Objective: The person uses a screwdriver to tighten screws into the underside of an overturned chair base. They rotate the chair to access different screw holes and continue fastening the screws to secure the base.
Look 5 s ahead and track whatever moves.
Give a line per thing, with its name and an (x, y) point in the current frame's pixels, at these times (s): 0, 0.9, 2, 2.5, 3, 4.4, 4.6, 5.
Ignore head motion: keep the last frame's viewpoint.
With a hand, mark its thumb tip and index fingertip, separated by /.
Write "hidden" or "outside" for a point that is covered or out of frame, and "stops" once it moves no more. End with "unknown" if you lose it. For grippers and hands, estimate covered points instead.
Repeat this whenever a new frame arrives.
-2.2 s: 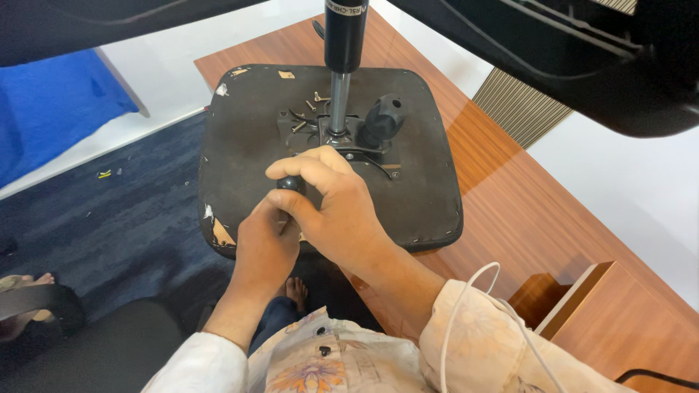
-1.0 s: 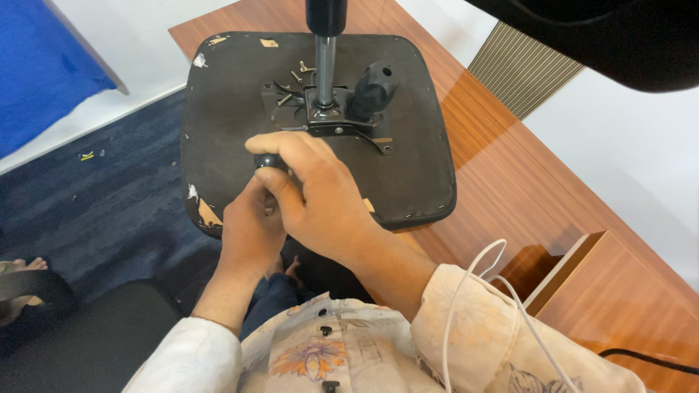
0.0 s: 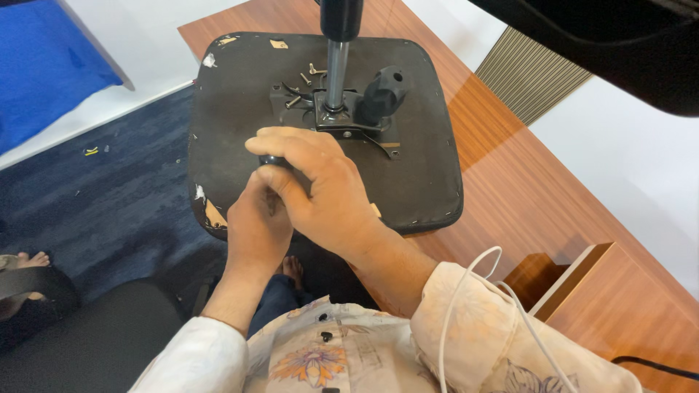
black-handled screwdriver: (273, 175) (275, 178) (281, 186) (282, 185) (288, 190) (355, 173) (361, 176) (374, 193)
left hand: (288, 191)/(282, 182) (287, 192)/(282, 177) (292, 192)/(278, 185) (296, 191)/(283, 180) (299, 196)/(292, 176) (295, 217)/(301, 201) (295, 215)/(299, 206) (287, 207)/(282, 208)
right hand: (267, 172)/(255, 145) (266, 173)/(252, 155) (279, 167)/(267, 152) (277, 163)/(263, 149) (263, 182)/(266, 171) (364, 164)/(388, 140) (376, 164)/(406, 142) (428, 181)/(429, 187)

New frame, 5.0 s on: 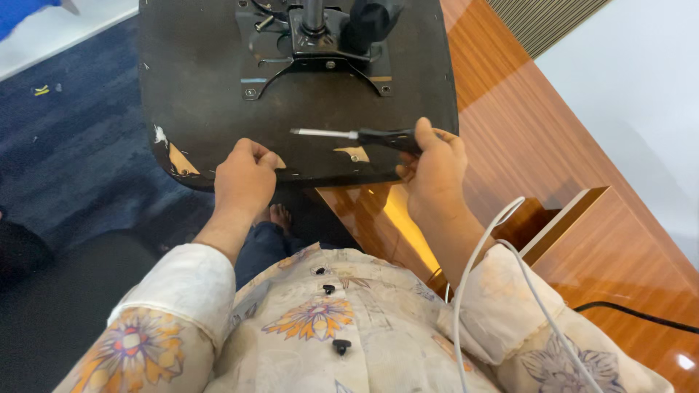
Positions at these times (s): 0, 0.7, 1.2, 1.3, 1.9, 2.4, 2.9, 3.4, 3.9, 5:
black-handled screwdriver: (366, 136) (392, 129) (392, 123) (391, 122) (410, 120) (404, 119) (398, 119) (389, 114) (386, 99) (370, 136)
long metal screw: hidden (294, 120) (306, 116) (305, 110) (302, 78) stops
left hand: (271, 153)/(266, 155) (289, 120)/(282, 109) (297, 118)/(288, 104) (292, 111)/(284, 100) (340, 161)/(338, 127) (341, 179)/(350, 142) (339, 178)/(353, 143) (342, 181)/(351, 145) (344, 185)/(351, 150) (345, 187)/(349, 164)
right hand: (424, 121)/(425, 128) (450, 121)/(452, 129) (455, 117)/(454, 123) (455, 117)/(454, 123) (449, 97)/(462, 95) (405, 106)/(427, 80) (390, 114)/(411, 79) (385, 120)/(386, 76) (361, 99)/(391, 94) (373, 151)/(368, 135)

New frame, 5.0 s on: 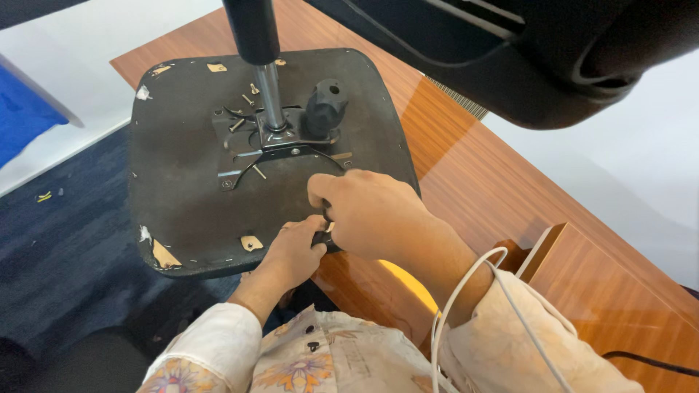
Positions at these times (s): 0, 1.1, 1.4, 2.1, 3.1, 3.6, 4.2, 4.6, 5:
black-handled screwdriver: (327, 209) (324, 208) (325, 205) (328, 199) (331, 196) (332, 195) (336, 198) (331, 196) (333, 192)
left hand: (320, 249)/(323, 226) (334, 235)/(332, 212) (335, 204)/(338, 185) (337, 214)/(334, 197) (337, 215)/(339, 198) (338, 218)/(338, 192) (342, 212)/(343, 190) (338, 213)/(337, 192) (333, 214)/(329, 198)
right hand: (330, 222)/(326, 208) (329, 222)/(319, 198) (321, 190)/(339, 185) (332, 215)/(325, 203) (327, 207)/(325, 199) (328, 209)/(325, 199) (336, 209)/(329, 202) (327, 209)/(324, 202) (325, 204)/(328, 194)

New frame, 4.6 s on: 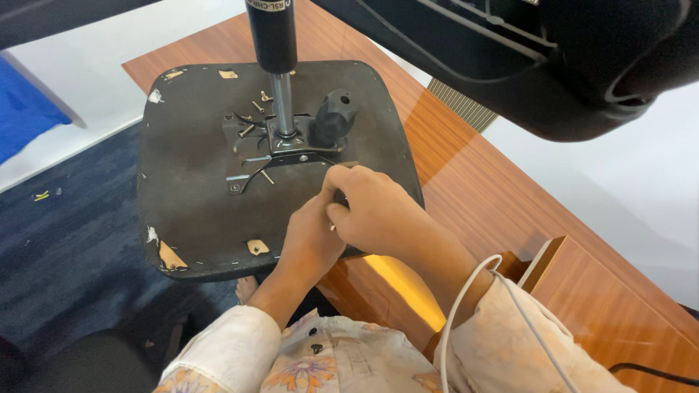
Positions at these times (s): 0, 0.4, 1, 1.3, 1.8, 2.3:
right hand: (336, 211)/(333, 204) (334, 207)/(337, 197) (345, 204)/(338, 204) (338, 202)/(340, 191) (334, 208)/(338, 200) (332, 212)/(342, 202)

